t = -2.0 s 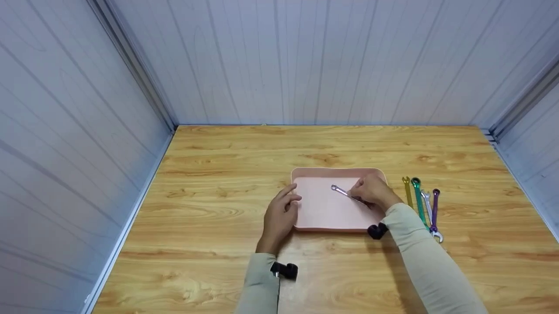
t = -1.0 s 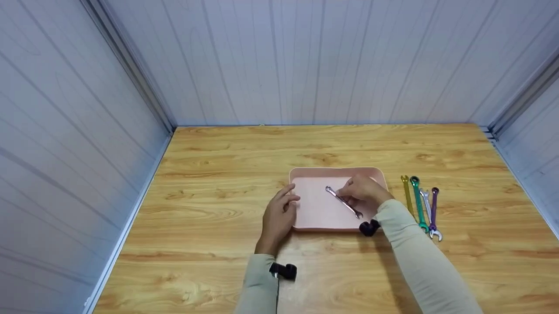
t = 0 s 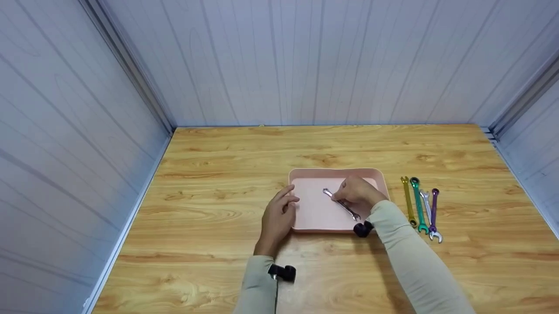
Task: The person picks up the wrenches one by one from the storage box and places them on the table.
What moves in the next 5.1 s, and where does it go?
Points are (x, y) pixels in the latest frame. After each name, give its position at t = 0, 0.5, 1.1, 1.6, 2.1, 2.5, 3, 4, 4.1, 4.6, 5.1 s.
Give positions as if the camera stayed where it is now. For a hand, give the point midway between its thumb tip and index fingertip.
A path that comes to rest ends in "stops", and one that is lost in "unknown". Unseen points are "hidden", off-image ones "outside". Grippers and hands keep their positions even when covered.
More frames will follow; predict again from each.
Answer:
right hand: (334, 199) (336, 200) (338, 198) (337, 196) (338, 194) (340, 192) (340, 192) (340, 188) stops

